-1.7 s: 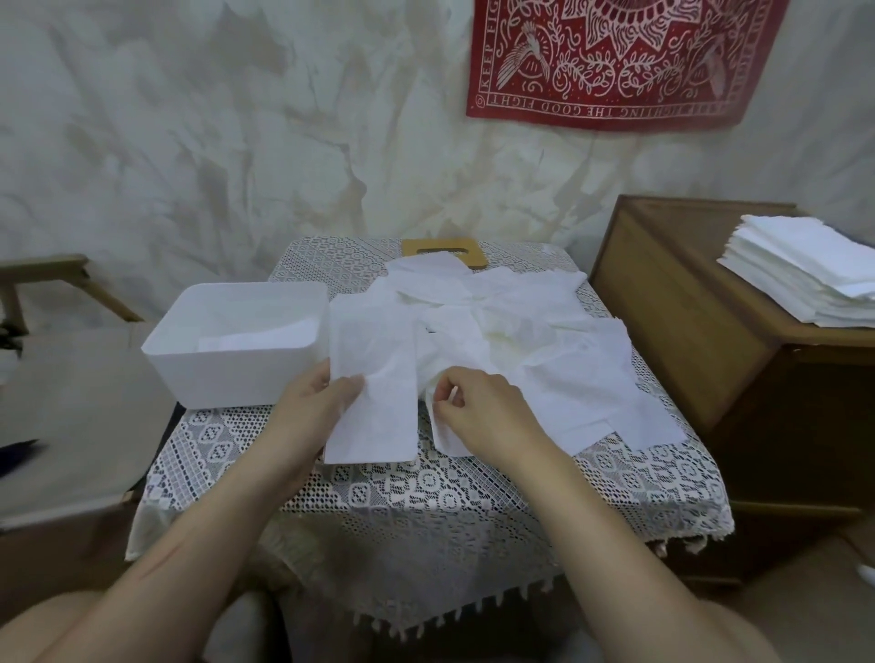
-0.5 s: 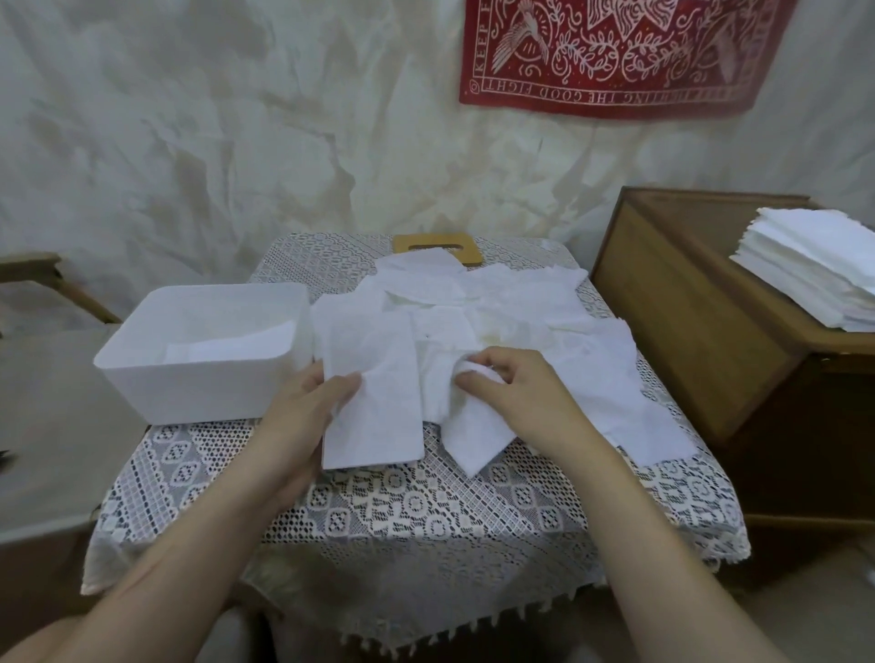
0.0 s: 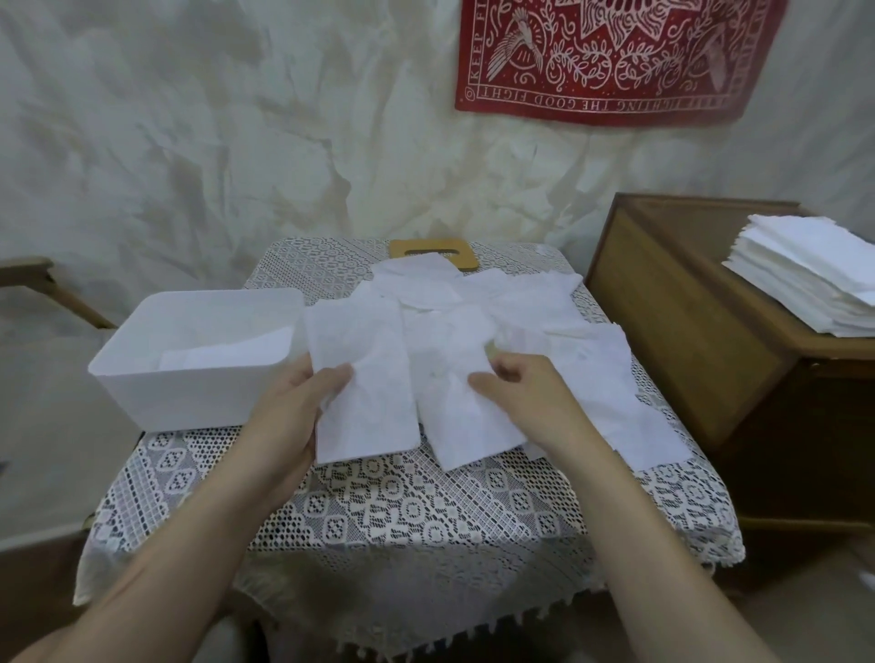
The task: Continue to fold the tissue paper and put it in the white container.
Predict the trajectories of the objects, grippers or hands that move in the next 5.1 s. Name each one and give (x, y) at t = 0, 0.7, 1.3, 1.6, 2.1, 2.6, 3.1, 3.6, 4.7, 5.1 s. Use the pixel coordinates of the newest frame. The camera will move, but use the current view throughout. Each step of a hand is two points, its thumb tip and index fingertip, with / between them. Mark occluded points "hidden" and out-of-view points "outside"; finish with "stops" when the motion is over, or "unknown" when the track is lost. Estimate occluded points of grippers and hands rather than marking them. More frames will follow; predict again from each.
stack of folded white tissues: (365, 381) (386, 388) (392, 399) (399, 397) (397, 398) (382, 394) (368, 401) (368, 398) (361, 395) (372, 392)
white tissue sheet: (461, 387) (498, 385) (429, 391) (403, 393) hidden hidden hidden hidden hidden hidden
white tissue sheet: hidden hidden hidden hidden hidden (450, 397) (450, 397) (460, 386) (464, 365) (481, 370)
left hand: (346, 365)/(360, 348) (366, 371)/(380, 358) (367, 360)/(391, 353) (349, 350)/(389, 352) (374, 369)/(394, 358) (367, 376)/(376, 365) (348, 383)/(360, 370) (347, 380)/(360, 371) (342, 377)/(357, 366) (360, 374)/(372, 363)
right hand: (468, 373)/(479, 386) (515, 343)/(506, 347) (453, 356)/(452, 364) (431, 361)/(430, 368) (433, 356)/(439, 352) (443, 365)/(437, 378) (422, 336)/(440, 343) (496, 364)/(488, 342) (504, 341)/(507, 344) (525, 340)/(526, 348)

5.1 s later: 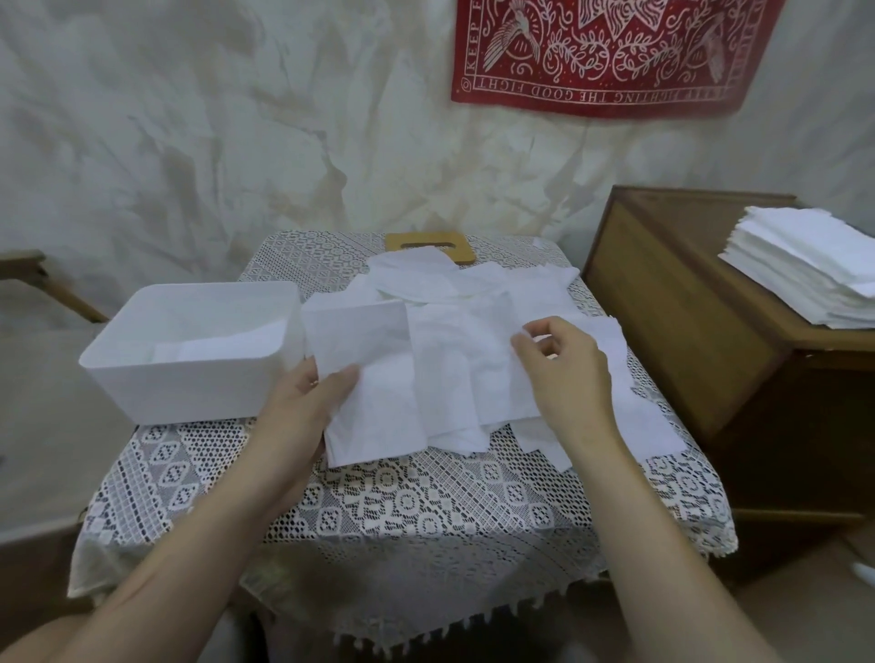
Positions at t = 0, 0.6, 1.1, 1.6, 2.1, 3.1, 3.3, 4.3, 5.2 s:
stack of folded white tissues: (366, 384) (425, 374) (442, 375) (361, 397) (345, 390) (386, 387) (389, 389) (403, 388) (392, 389)
white tissue sheet: (476, 362) (493, 366) (493, 369) hidden hidden hidden hidden hidden hidden
white tissue sheet: hidden hidden hidden (437, 388) (430, 380) (449, 387) (450, 388) (409, 387) hidden
left hand: (354, 366)/(366, 356) (409, 360)/(421, 357) (423, 359)/(435, 351) (343, 380)/(355, 373) (325, 374)/(338, 367) (368, 370)/(384, 363) (372, 372)/(388, 364) (364, 357)/(391, 352) (378, 375)/(387, 357)
right hand: (520, 332)/(520, 340) (498, 361)/(516, 372) (501, 351)/(514, 363) (413, 346)/(413, 377) (440, 362)/(457, 364) (468, 376)/(466, 375) (460, 358)/(464, 377) (440, 361)/(439, 367) (419, 374)/(423, 386)

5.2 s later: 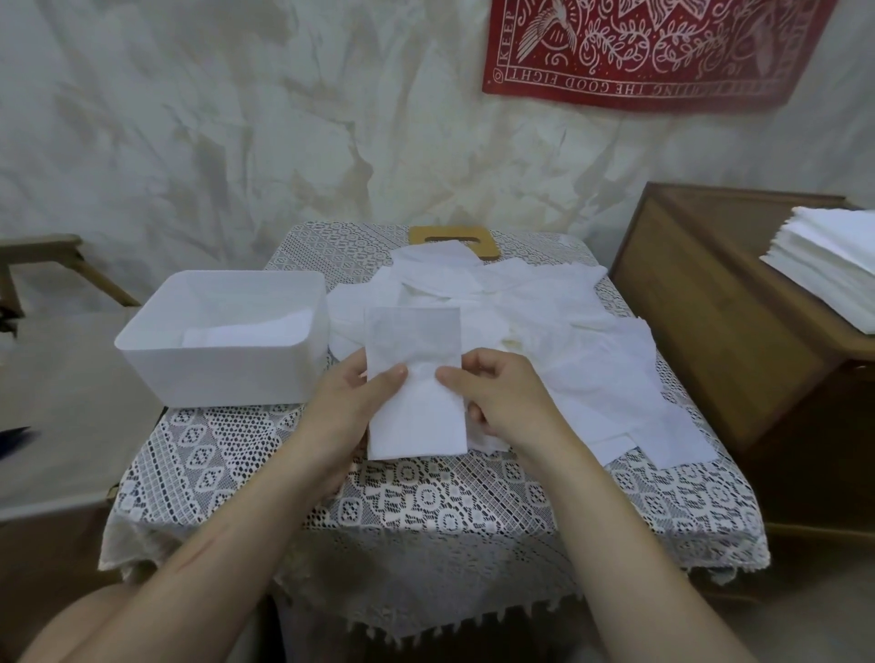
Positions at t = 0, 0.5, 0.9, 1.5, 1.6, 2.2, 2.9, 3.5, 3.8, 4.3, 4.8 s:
stack of folded white tissues: (416, 383) (390, 385) (393, 385) (392, 381) (396, 382) (397, 382) (400, 390) (409, 389) (415, 389) (411, 385) (391, 383)
white tissue sheet: hidden (472, 395) (475, 405) (492, 383) (493, 384) (492, 381) (470, 338) (422, 379) (421, 385) hidden hidden
left hand: (403, 368)/(412, 351) (377, 368)/(388, 354) (381, 369)/(391, 355) (380, 365)/(392, 352) (381, 364)/(395, 351) (372, 358)/(386, 340) (369, 347)/(392, 338) (385, 350)/(406, 341) (394, 356)/(412, 346) (395, 365)/(407, 346) (384, 367)/(384, 349)
right hand: (443, 369)/(447, 382) (490, 392)/(490, 377) (475, 388)/(480, 392) (504, 359)/(514, 374) (506, 352)/(514, 371) (507, 370)/(509, 381) (496, 328)/(485, 328) (444, 358)/(440, 366) (441, 356)/(449, 374) (440, 364)/(442, 378) (474, 368)/(485, 365)

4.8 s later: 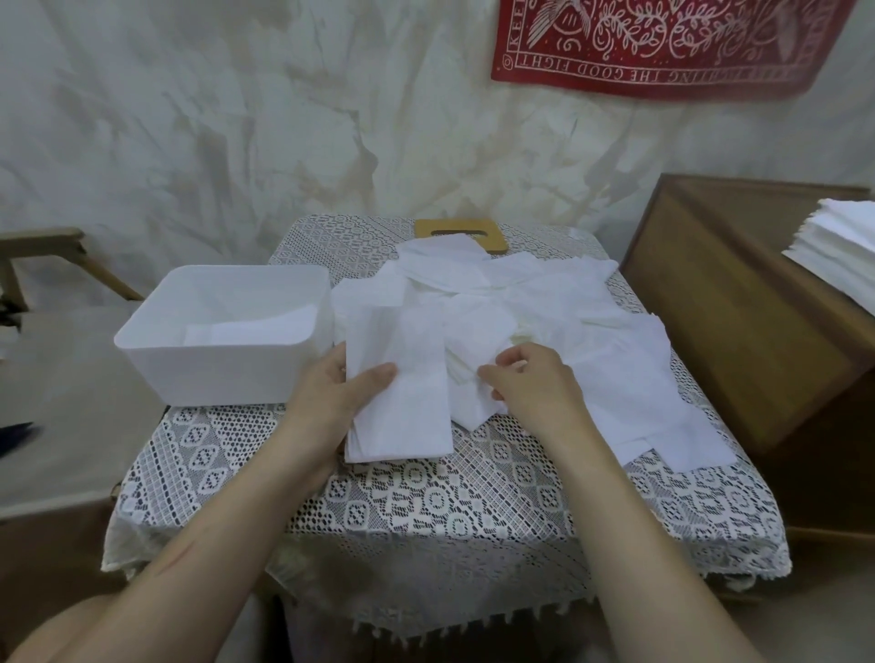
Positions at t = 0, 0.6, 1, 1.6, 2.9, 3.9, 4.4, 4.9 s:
stack of folded white tissues: (398, 383) (395, 387) (397, 389) (394, 389) (403, 393) (406, 393) (413, 389) (431, 398)
white tissue sheet: (473, 366) (467, 363) (472, 363) (471, 363) (475, 366) (485, 385) (514, 353) (449, 390)
left hand: (391, 367)/(391, 347) (387, 372)/(389, 354) (388, 372)/(390, 355) (387, 372)/(391, 353) (395, 376)/(399, 357) (390, 364)/(402, 354) (386, 361)/(404, 346) (391, 356)/(413, 348)
right hand: (483, 367)/(495, 364) (477, 357)/(472, 345) (487, 358)/(477, 357) (495, 358)/(489, 354) (498, 363)/(504, 360) (495, 372)/(527, 394) (533, 341)/(516, 334) (474, 368)/(466, 374)

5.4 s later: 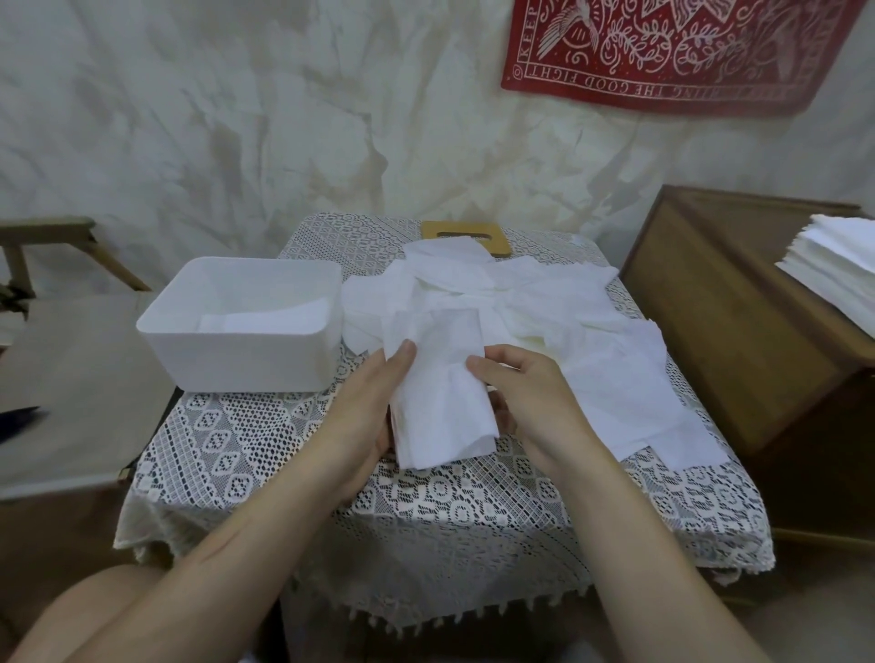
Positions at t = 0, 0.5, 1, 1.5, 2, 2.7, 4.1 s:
stack of folded white tissues: (439, 388) (441, 388) (437, 395) (446, 410) (446, 385) (448, 396) (245, 276)
left hand: (409, 341)/(434, 341) (418, 352)/(432, 344) (420, 368)/(432, 353) (440, 396)/(446, 378) (414, 366)/(417, 341) (418, 373)/(421, 350) (179, 257)/(169, 251)
right hand: (469, 360)/(462, 361) (468, 363)/(460, 364) (470, 359)/(479, 345) (480, 359)/(477, 347) (486, 387)/(481, 360) (488, 384)/(478, 369) (315, 279)/(308, 253)

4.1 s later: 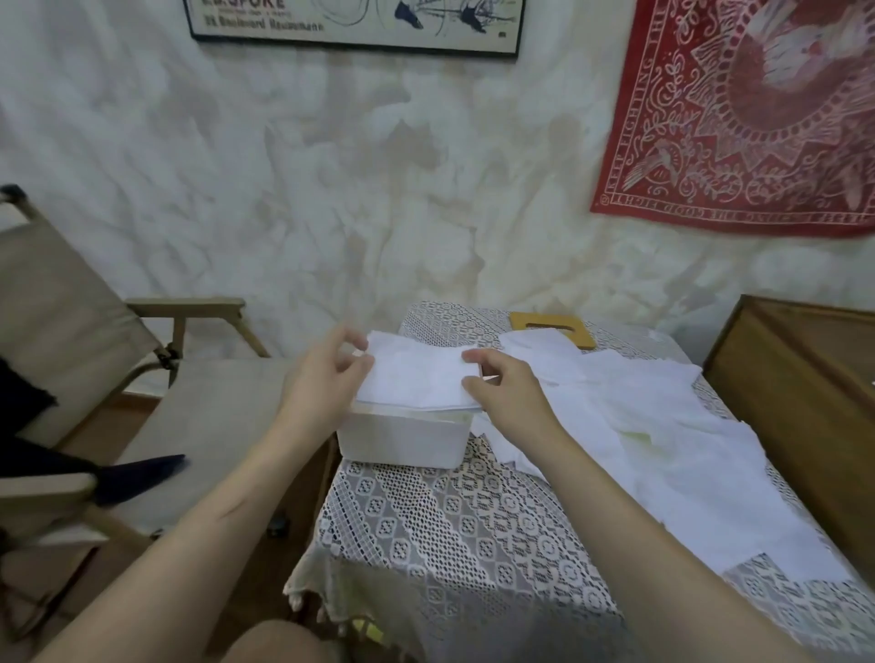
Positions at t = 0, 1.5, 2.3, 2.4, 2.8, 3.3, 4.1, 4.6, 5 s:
stack of folded white tissues: (417, 373) (430, 402) stops
white tissue sheet: hidden hidden (565, 438) (558, 437) (573, 452) (564, 447) (566, 453) (557, 450) (557, 457)
left hand: (369, 355)/(365, 351) (444, 393)/(449, 396) (544, 450)/(539, 440) (542, 449)/(537, 438) (543, 461)/(540, 450) (553, 440)/(540, 448) (546, 450)/(541, 447) (549, 447)/(549, 438) (548, 450)/(550, 438)
right hand: (466, 377)/(459, 355) (510, 394)/(499, 395) (576, 447)/(566, 436) (577, 438)/(567, 433) (578, 477)/(570, 479) (572, 447)/(586, 434) (586, 453)/(590, 458) (576, 454)/(577, 455) (584, 448)/(584, 458)

